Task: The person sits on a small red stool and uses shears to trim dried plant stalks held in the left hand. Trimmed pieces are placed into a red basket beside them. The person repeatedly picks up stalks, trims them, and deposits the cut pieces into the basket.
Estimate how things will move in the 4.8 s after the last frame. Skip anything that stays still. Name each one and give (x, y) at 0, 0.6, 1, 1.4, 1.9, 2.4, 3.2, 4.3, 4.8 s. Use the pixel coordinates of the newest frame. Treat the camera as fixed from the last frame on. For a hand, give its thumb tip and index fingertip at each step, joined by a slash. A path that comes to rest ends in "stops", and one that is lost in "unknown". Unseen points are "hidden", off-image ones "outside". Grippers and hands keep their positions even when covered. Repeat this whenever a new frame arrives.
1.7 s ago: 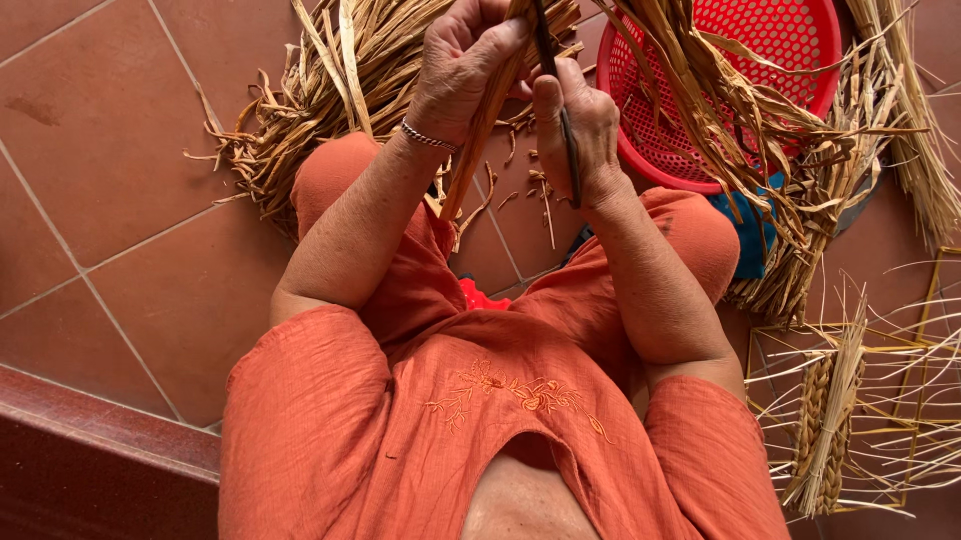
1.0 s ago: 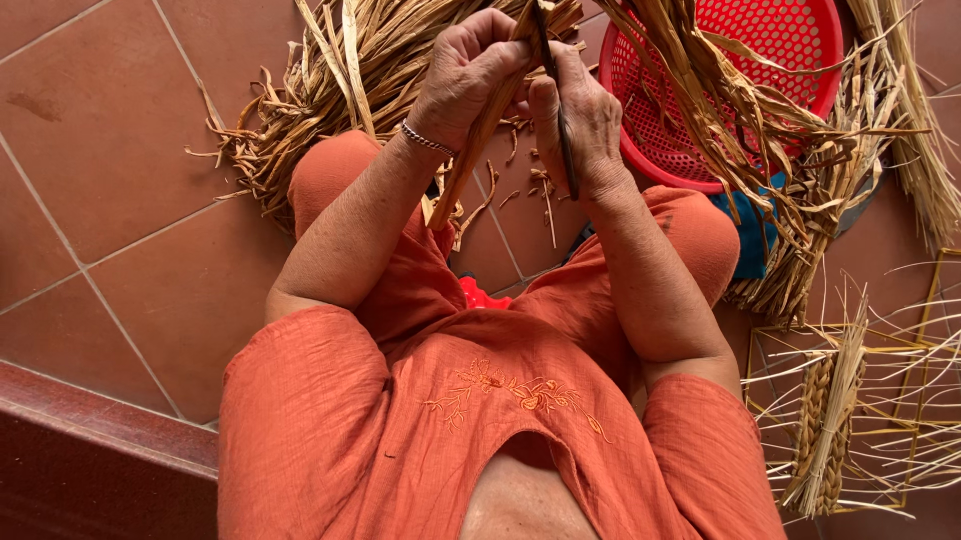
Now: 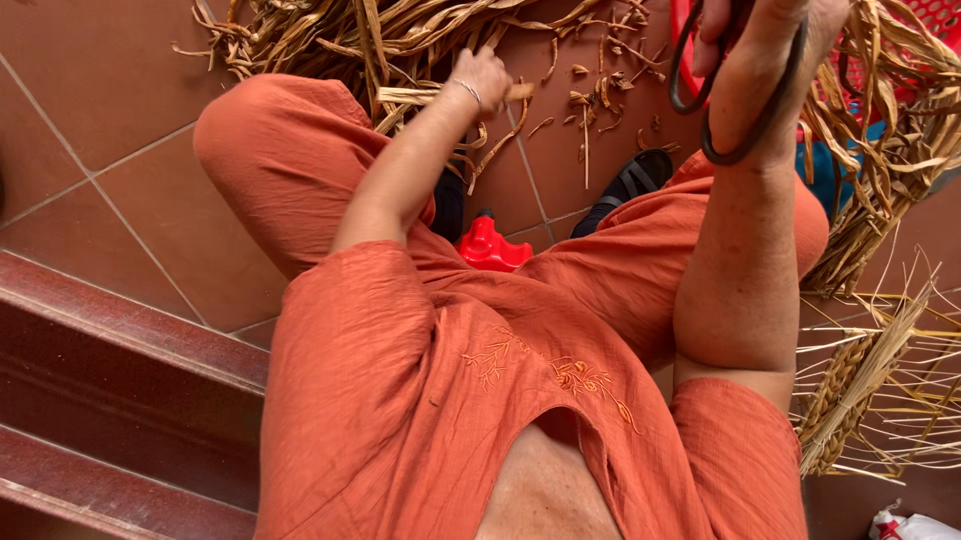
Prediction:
black metal shears: (736, 37) (767, 26) (742, 54) (741, 47) (679, 31) (644, 43) (634, 47) (700, 130) (738, 104)
handful of dried plant stalks: (458, 90) (267, 74) (353, 69) (459, 63) (552, 2) (561, 11) (554, 16) hidden hidden
left hand: (504, 104)/(504, 90) (330, 61)/(318, 48) unknown
right hand: outside/(717, 45) (839, 18)/(742, 10) (809, 48)/(720, 57) (808, 33)/(721, 74) (688, 27)/(631, 8) (645, 49)/(618, 9) (634, 58)/(612, 29) (692, 77)/(680, 99) (699, 75)/(711, 76)

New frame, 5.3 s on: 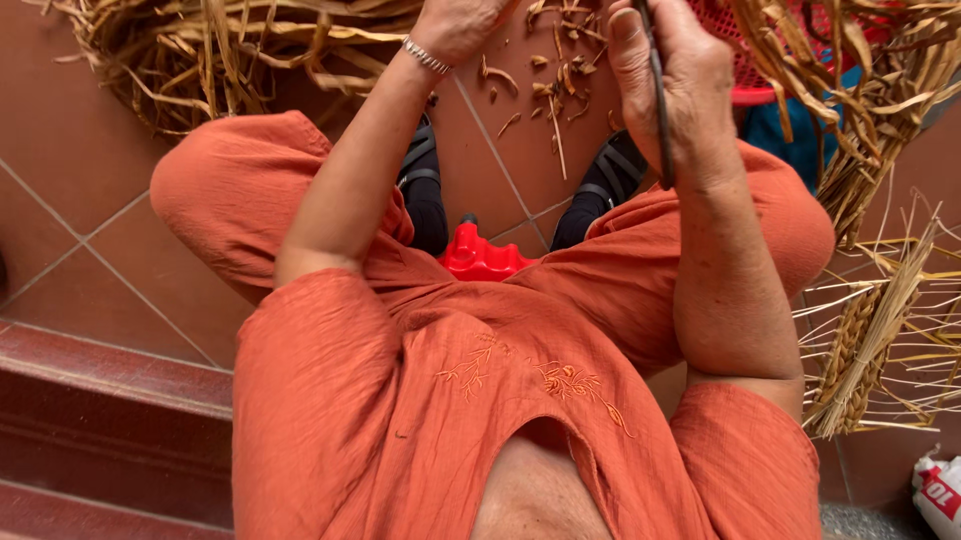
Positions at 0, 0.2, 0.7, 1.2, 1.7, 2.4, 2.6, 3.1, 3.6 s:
black metal shears: (652, 52) (617, 37) (583, 37) (603, 30) (649, 40) (588, 22) (631, 9) (629, 11) (569, 28)
handful of dried plant stalks: hidden (492, 8) (488, 5) (495, 14) (506, 9) outside outside outside outside
right hand: (623, 25)/(617, 22) (596, 27)/(588, 5) (569, 44)/(557, 1) (585, 27)/(563, 6) (585, 18)/outside (560, 16)/outside (561, 8)/outside outside (548, 39)/outside

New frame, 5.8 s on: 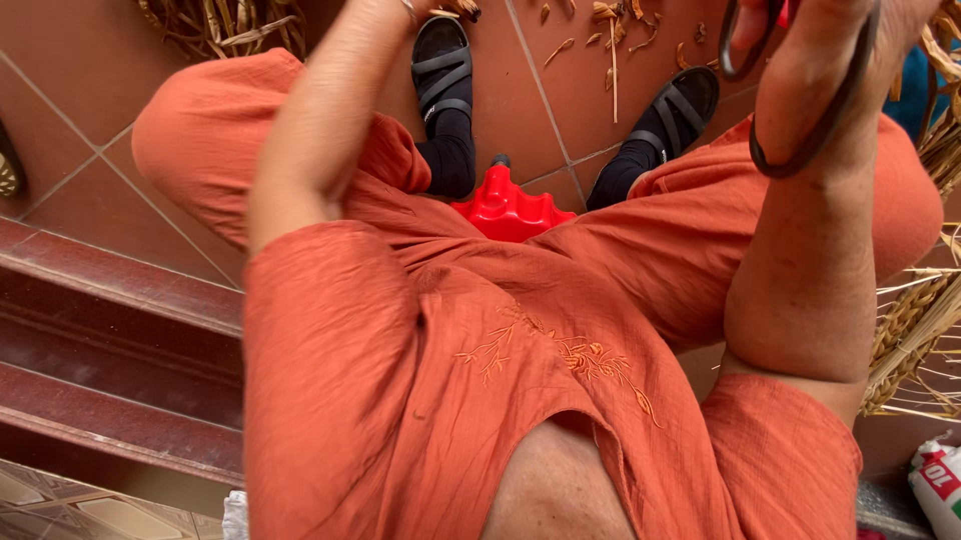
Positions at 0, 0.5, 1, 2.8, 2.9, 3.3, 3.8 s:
black metal shears: (796, 45) outside outside (827, 42) (832, 47) (942, 27) outside
right hand: outside/(764, 36) outside outside outside/(809, 29) outside/(817, 41) outside/(880, 4) outside

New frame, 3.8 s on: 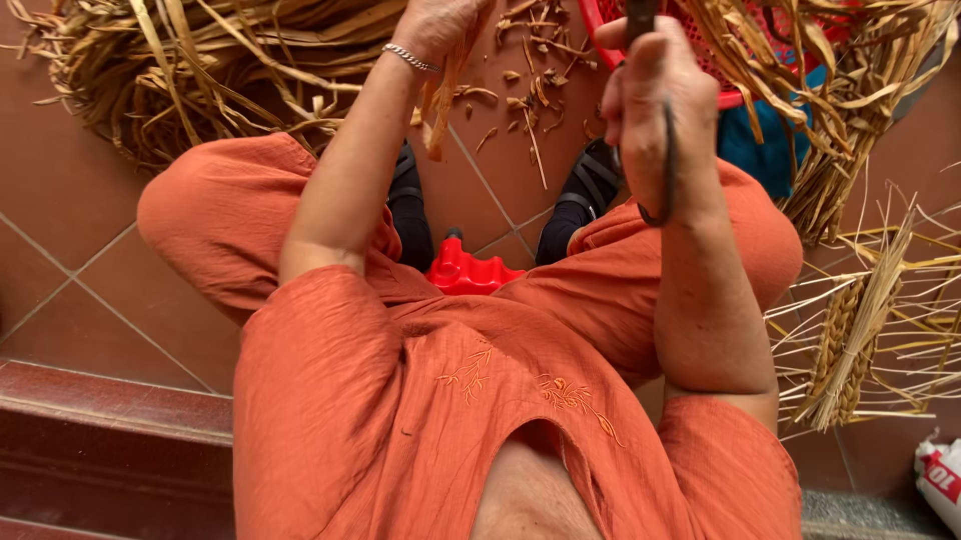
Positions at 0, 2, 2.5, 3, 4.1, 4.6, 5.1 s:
black metal shears: (649, 67) (631, 103) (651, 77) (631, 63) (630, 40) (640, 13) (569, 50)
handful of dried plant stalks: hidden hidden hidden (421, 66) hidden hidden (553, 47)
right hand: (658, 50)/(605, 46) (666, 46)/(619, 91) (712, 81)/(620, 74) (663, 43)/(596, 36) outside outside (559, 29)/outside

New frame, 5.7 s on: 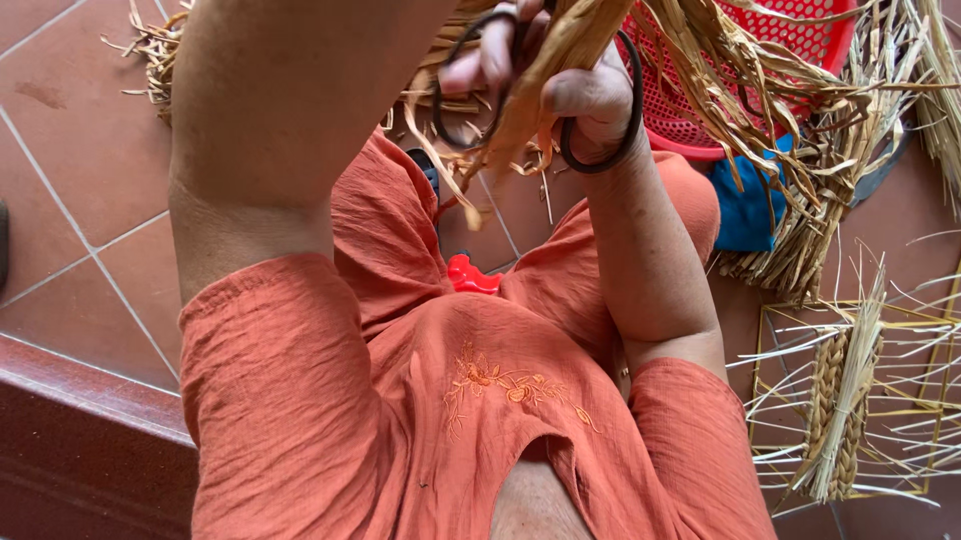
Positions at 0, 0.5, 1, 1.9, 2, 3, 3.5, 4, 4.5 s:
black metal shears: (541, 60) (579, 39) (572, 107) hidden hidden (571, 140) (570, 137) (579, 126) (555, 135)
handful of dried plant stalks: (556, 60) (550, 24) (343, 130) (475, 128) (461, 114) (390, 93) (406, 107) stops
right hand: (551, 110)/(526, 35) (552, 40)/(537, 12) (506, 129)/(509, 109) unknown

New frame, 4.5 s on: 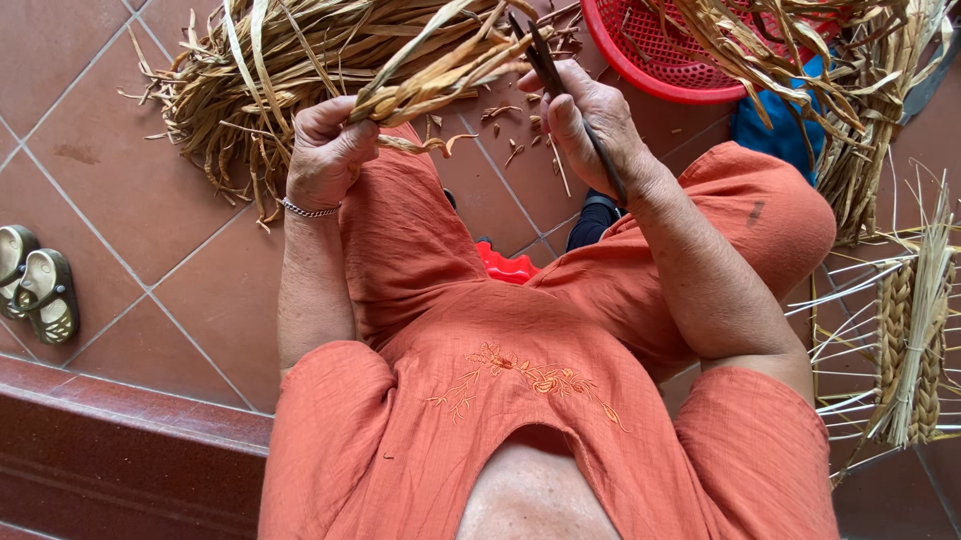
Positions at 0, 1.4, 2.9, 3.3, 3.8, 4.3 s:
black metal shears: (559, 93) (562, 73) (561, 86) (563, 92) (550, 84) (530, 84)
handful of dried plant stalks: (405, 93) (386, 152) (370, 117) (306, 66) (348, 68) (294, 62)
left hand: (368, 128)/(374, 100) (346, 174)/(346, 146) (325, 142)/(322, 121) (292, 89)/(301, 80) (322, 101)/(331, 81) (282, 66)/(297, 71)
right hand: (564, 100)/(530, 82) (579, 59)/(535, 72) (562, 74)/(545, 97) (585, 84)/(538, 98) (568, 58)/(527, 91) (550, 60)/(501, 92)

